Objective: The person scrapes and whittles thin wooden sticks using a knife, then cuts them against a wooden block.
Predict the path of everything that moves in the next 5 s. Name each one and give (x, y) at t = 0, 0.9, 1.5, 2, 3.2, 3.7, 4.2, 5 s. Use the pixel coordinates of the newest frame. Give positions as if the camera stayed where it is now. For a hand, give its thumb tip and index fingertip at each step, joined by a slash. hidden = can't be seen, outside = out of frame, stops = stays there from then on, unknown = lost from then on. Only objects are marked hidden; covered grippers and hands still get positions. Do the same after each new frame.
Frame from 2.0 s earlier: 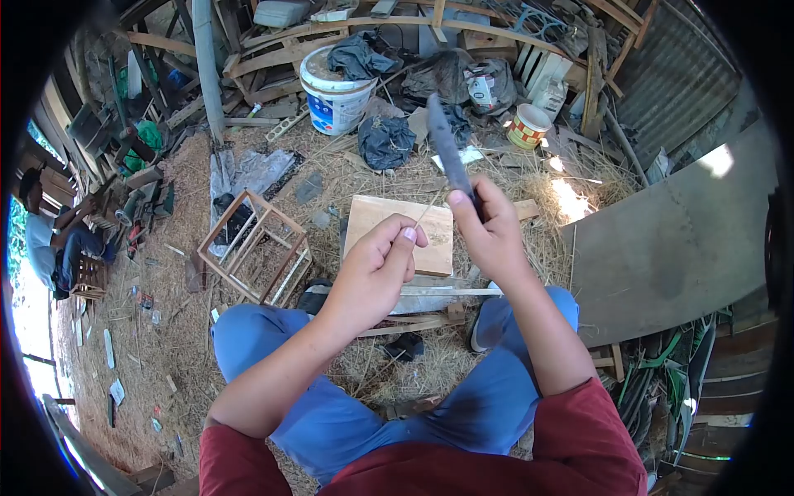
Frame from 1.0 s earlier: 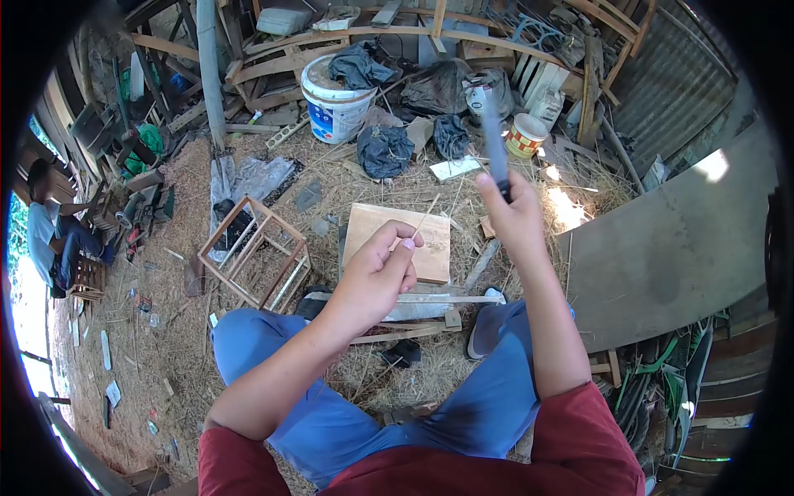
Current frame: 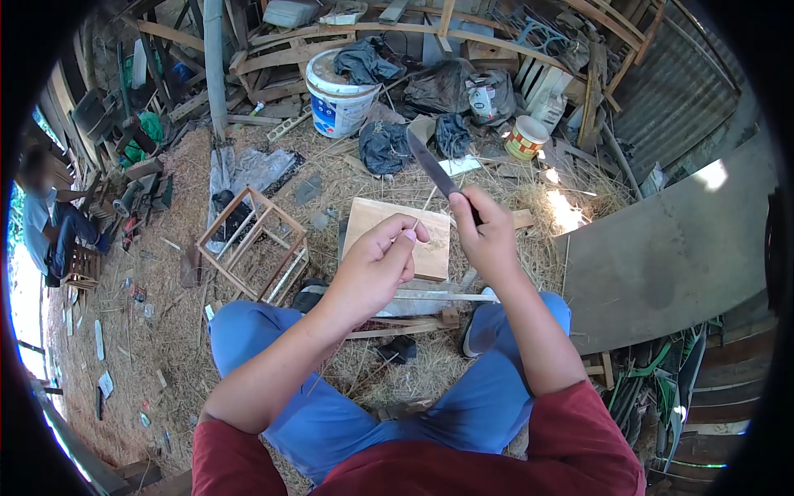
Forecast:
black-handled knife: (438, 175) (404, 208) (398, 210) (423, 193) (416, 199) (434, 171) (409, 202) (477, 148)
thin wooden stick: (421, 215) (416, 197) (417, 197) (401, 213) (411, 215) (418, 222) (408, 208) (424, 213)
left hand: (411, 232)/(425, 239) (407, 222)/(418, 230) (403, 227)/(412, 238) (399, 225)/(410, 232) (404, 227)/(416, 237) (410, 231)/(421, 241) (399, 225)/(411, 237) (415, 232)/(426, 246)
right hand: (450, 199)/(457, 207) (428, 224)/(437, 210) (426, 226)/(440, 211) (441, 212)/(453, 205) (440, 212)/(452, 204) (451, 192)/(462, 190) (431, 219)/(443, 209) (485, 167)/(493, 168)

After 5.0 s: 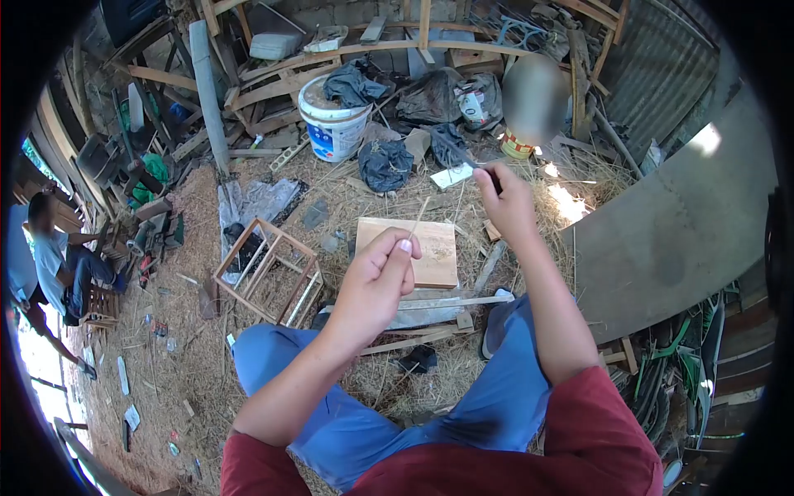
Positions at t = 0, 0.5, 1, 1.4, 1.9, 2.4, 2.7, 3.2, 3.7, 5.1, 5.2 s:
black-handled knife: (463, 156) (396, 217) (440, 180) (399, 224) (400, 221) (485, 158) (399, 219) (429, 199) (398, 223) (424, 196) (404, 220)
thin wooden stick: (416, 224) (405, 207) (408, 215) (405, 212) (413, 208) (402, 223) (399, 228) (405, 224) (412, 212) (409, 227) (409, 231)
left hand: (408, 242)/(421, 254) (395, 236)/(406, 250) (400, 230)/(410, 247) (393, 242)/(405, 255) (399, 238)/(408, 253) (397, 240)/(408, 252) (394, 239)/(407, 248) (403, 238)/(413, 249) (400, 238)/(411, 252) stops
right hand: (472, 173)/(481, 173) (420, 230)/(433, 218) (448, 192)/(459, 189) (421, 236)/(431, 226) (426, 236)/(435, 226) (485, 173)/(489, 176) (421, 239)/(432, 225) (439, 210)/(448, 204) (421, 240)/(432, 229) (442, 215)/(453, 212) (426, 235)/(438, 229)

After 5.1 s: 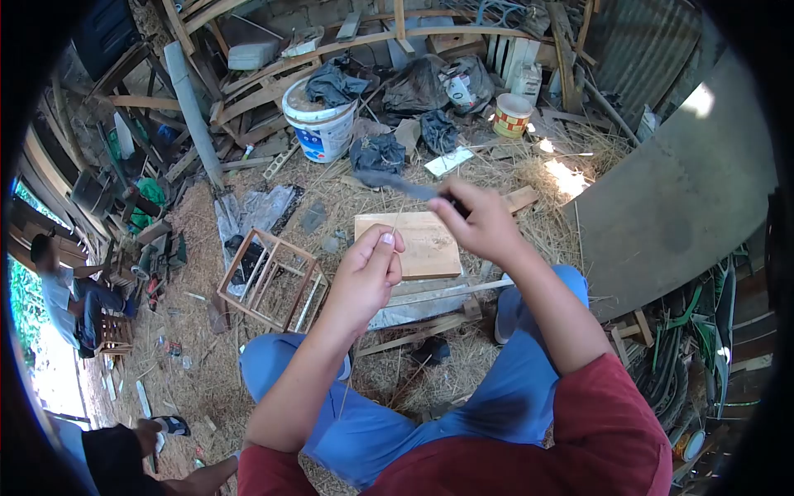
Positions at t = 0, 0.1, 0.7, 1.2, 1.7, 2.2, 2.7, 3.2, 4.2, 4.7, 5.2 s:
black-handled knife: (409, 188) (392, 215) (425, 171) (389, 217) (393, 206) (396, 210) (415, 174) (395, 213) (390, 220) (439, 150) (419, 206)
thin wooden stick: (396, 222) (397, 226) (401, 219) (395, 227) (398, 225) (397, 227) (401, 231) (394, 225) (397, 230) (381, 208) (364, 236)
left hand: (389, 234)/(400, 248) (393, 237)/(405, 250) (398, 238)/(408, 248) (396, 239)/(406, 249) (396, 238)/(407, 250) (398, 239)/(408, 244) (398, 242)/(409, 250) (388, 234)/(404, 243) (396, 239)/(404, 243) (387, 229)/(396, 235) (316, 193)/(327, 185)
right hand: (429, 205)/(442, 201) (415, 228)/(428, 220) (441, 189)/(451, 188) (413, 230)/(429, 220) (416, 218)/(435, 211) (416, 226)/(431, 215) (429, 193)/(445, 196) (415, 227)/(430, 219) (413, 232)/(435, 225) (452, 171)/(449, 195) (401, 226)/(409, 234)

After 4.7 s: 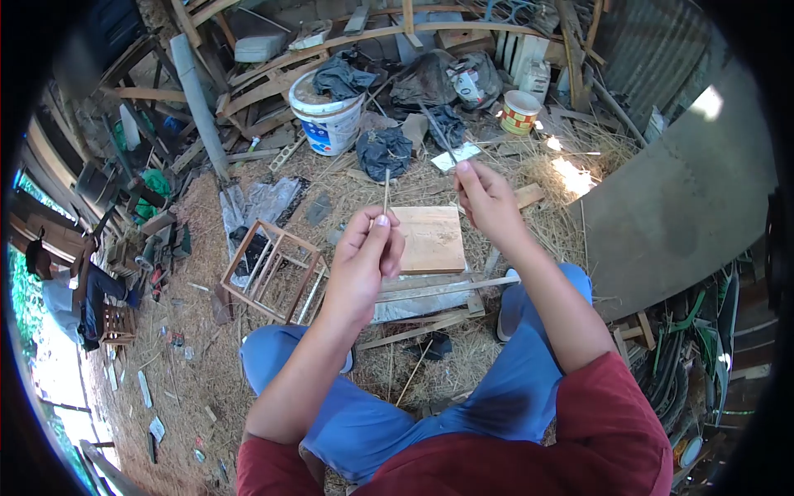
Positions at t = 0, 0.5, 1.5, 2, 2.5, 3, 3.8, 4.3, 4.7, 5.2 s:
black-handled knife: (445, 144) (424, 200) (412, 216) (407, 221) (409, 192) (427, 171) (438, 170) (411, 198) (413, 191) (411, 188)
thin wooden stick: (386, 201) (368, 229) (355, 221) (349, 216) (326, 170) (395, 197) (419, 216) (409, 221) (407, 217) (400, 217)
left hand: (391, 222)/(400, 228) (321, 185)/(332, 177) (302, 181)/(316, 169) (305, 181)/(320, 169) (327, 191)/(344, 189) (384, 215)/(393, 218) (405, 240)/(415, 239) (399, 236)/(407, 237) (395, 239)/(402, 241) (391, 237)/(397, 237)
right hand: (458, 165)/(455, 190) (406, 220)/(413, 228) (397, 249)/(399, 263) (387, 262)/(394, 266) (412, 219)/(417, 223) (442, 189)/(445, 194) (443, 195)/(448, 197) (426, 216)/(432, 217) (427, 208)/(439, 216) (426, 209)/(435, 218)

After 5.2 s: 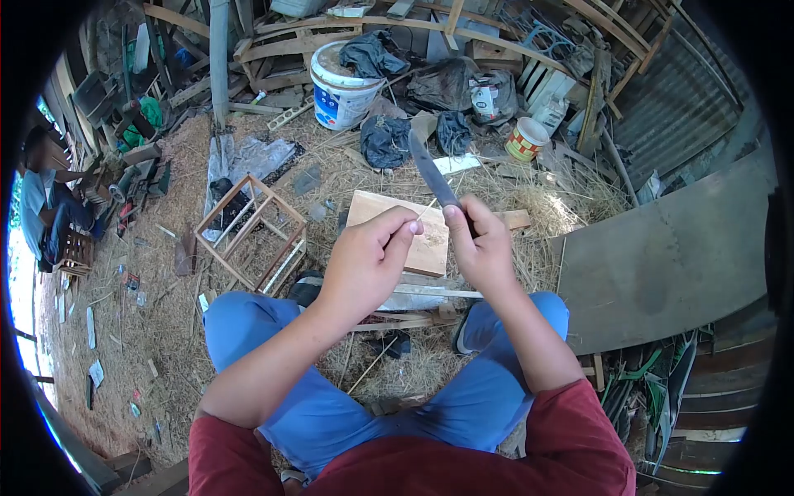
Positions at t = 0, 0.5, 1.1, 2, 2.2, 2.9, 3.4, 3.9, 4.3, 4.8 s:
black-handled knife: (438, 185) (414, 200) (441, 176) (420, 188) (431, 181) (418, 185) (411, 193) (408, 198) (426, 182) (433, 180)
thin wooden stick: (426, 211) (433, 195) (424, 210) (417, 210) (421, 209) (415, 205) (420, 201) (422, 203) stops
right hand: (448, 210)/(452, 220) (439, 215)/(445, 224) (449, 206)/(455, 213) (432, 209)/(441, 219) (445, 204)/(453, 216) (433, 206)/(440, 213) (427, 214)/(435, 221) (427, 216)/(436, 225) (439, 209)/(445, 215) (442, 205)/(451, 213)

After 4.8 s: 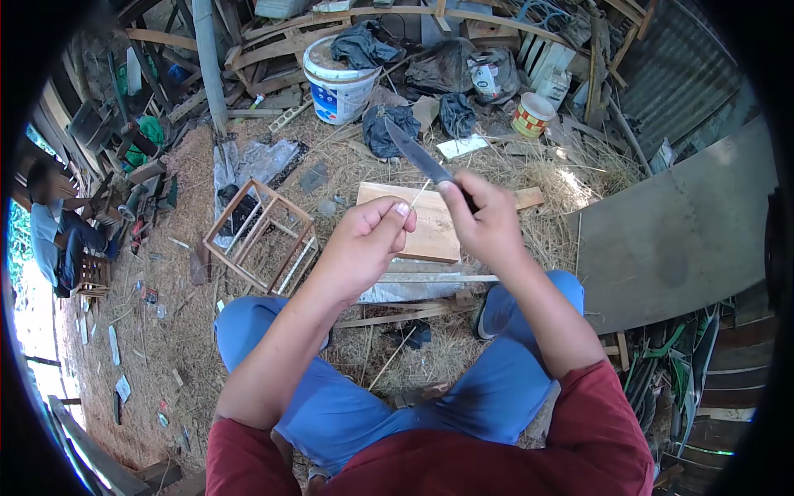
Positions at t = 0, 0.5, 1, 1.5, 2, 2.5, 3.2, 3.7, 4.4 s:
black-handled knife: (428, 165) (427, 167) (429, 164) (432, 159) (450, 152) (442, 154) (397, 188) stops
thin wooden stick: (418, 195) (420, 194) (421, 194) (415, 184) (433, 206) (425, 191) (416, 182) (406, 193) (413, 182)
right hand: (441, 190)/(452, 198) (435, 199)/(445, 207) (441, 192)/(450, 201) (446, 182)/(456, 190) (438, 189)/(441, 200) (455, 180)/(459, 186) (421, 200)/(435, 209) stops

